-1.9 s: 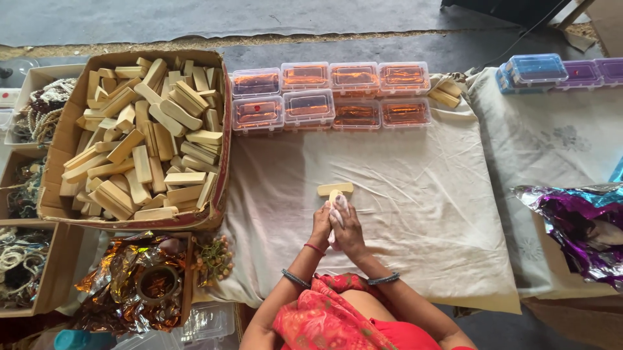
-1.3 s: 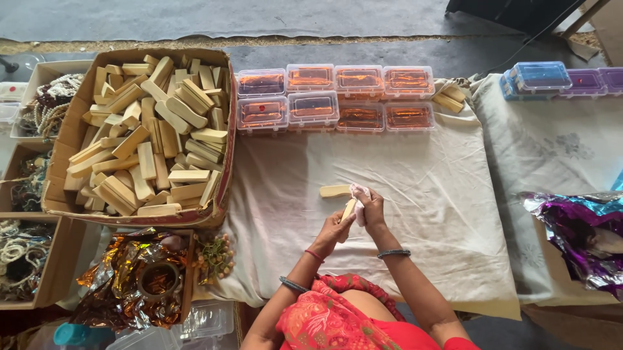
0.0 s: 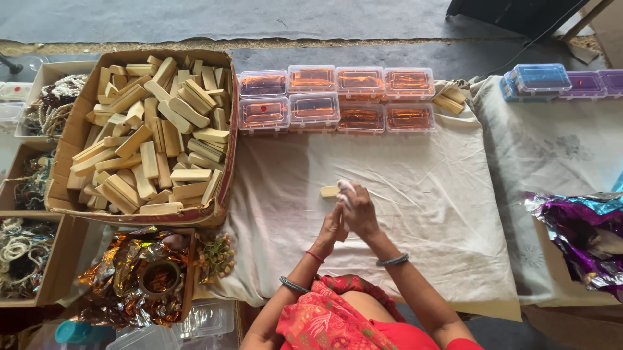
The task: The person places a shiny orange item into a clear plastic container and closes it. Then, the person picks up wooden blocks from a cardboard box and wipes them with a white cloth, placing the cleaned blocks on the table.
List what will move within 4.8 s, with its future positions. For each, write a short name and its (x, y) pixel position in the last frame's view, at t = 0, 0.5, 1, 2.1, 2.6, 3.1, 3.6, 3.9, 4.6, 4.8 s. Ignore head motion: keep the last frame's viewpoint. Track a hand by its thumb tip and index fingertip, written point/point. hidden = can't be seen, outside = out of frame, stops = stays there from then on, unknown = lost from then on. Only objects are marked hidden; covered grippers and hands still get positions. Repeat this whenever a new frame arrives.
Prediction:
pale wooden block: (343, 214) (321, 208) (336, 224) (333, 220) (329, 216) (336, 224) (342, 217) (339, 212) (323, 215) (321, 215)
small white wiping cloth: (347, 192) (330, 212) (345, 203) (338, 201) (332, 204) (343, 197) (354, 199) (356, 192) (327, 205) (325, 208)
left hand: (334, 202)/(351, 216) (315, 201)/(324, 198) (330, 202)/(342, 211) (326, 200)/(339, 202) (321, 199)/(331, 199) (331, 203)/(341, 206) (353, 219)/(350, 208) (335, 200)/(346, 200) (312, 202)/(331, 199) (309, 200)/(332, 204)
right hand: (340, 199)/(341, 186) (326, 214)/(329, 198) (338, 195)/(337, 188) (331, 205)/(333, 192) (329, 208)/(329, 192) (338, 198)/(336, 188) (349, 194)/(348, 187) (357, 183)/(363, 173) (325, 215)/(323, 200) (324, 223)/(319, 210)

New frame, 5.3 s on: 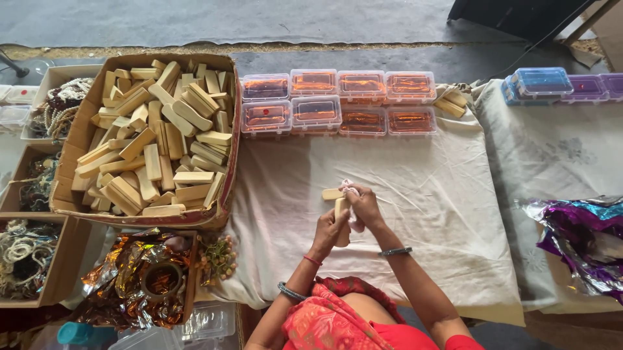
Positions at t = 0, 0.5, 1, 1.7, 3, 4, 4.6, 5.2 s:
pale wooden block: (342, 221) (320, 211) (336, 226) (336, 220) (338, 227) (320, 220) (322, 217) (323, 214)
small white wiping cloth: (351, 199) (332, 225) (343, 202) (346, 210) (350, 218) (335, 233) (320, 207) (337, 245)
left hand: (349, 211)/(352, 218) (310, 200)/(319, 198) (333, 207)/(342, 209) (335, 206)/(347, 212) (341, 210)/(345, 222) (309, 207)/(316, 204) (329, 212)/(336, 203) (318, 205)/(327, 204)
right hand: (346, 191)/(341, 187) (326, 230)/(326, 213) (335, 203)/(336, 191) (342, 194)/(345, 182) (343, 199)/(337, 200) (328, 233)/(335, 229) (318, 216)/(314, 204) (332, 240)/(327, 234)

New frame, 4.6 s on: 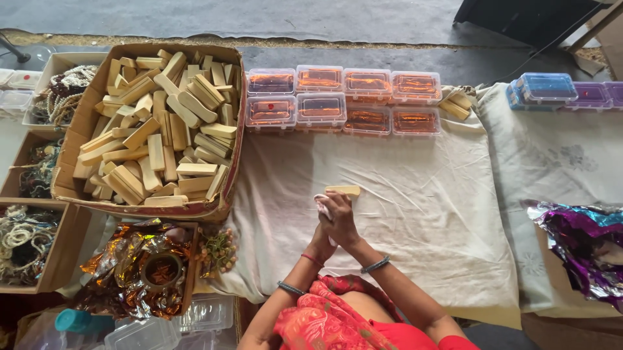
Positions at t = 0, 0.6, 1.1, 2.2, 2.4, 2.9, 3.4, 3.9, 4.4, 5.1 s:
pale wooden block: (322, 215) (324, 212) (329, 211) (339, 212) (334, 213) (320, 211) (335, 225) (336, 221) (332, 223) (318, 216)
small white wiping cloth: (322, 204) (337, 242) (330, 225) (349, 198) (344, 207) (328, 224) (346, 212) (346, 219) (341, 217) (336, 249)
left hand: (330, 210)/(337, 201) (319, 203)/(327, 202) (321, 203)/(339, 199) (351, 219)/(351, 206) (332, 203)/(343, 205) (308, 204)/(319, 200) (345, 214)/(349, 215) (344, 217)/(347, 216) (335, 209)/(343, 209) (317, 204)/(321, 204)
right hand: (320, 213)/(316, 200) (333, 237)/(328, 231) (325, 221)/(325, 205) (342, 193)/(342, 184) (340, 193)/(338, 187) (322, 218)/(324, 203) (339, 195)/(336, 197) (342, 203)/(339, 206) (339, 205)/(339, 200) (321, 232)/(321, 235)

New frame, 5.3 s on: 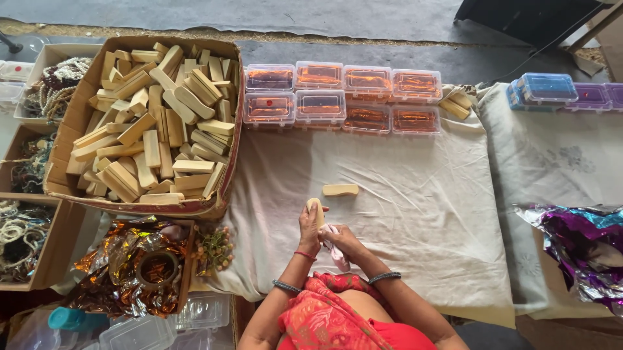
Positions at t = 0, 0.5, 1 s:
small white wiping cloth: (335, 249) (338, 253) (385, 225)
right hand: (320, 231)/(319, 238) (324, 227)/(324, 243) (379, 212)/(384, 216)

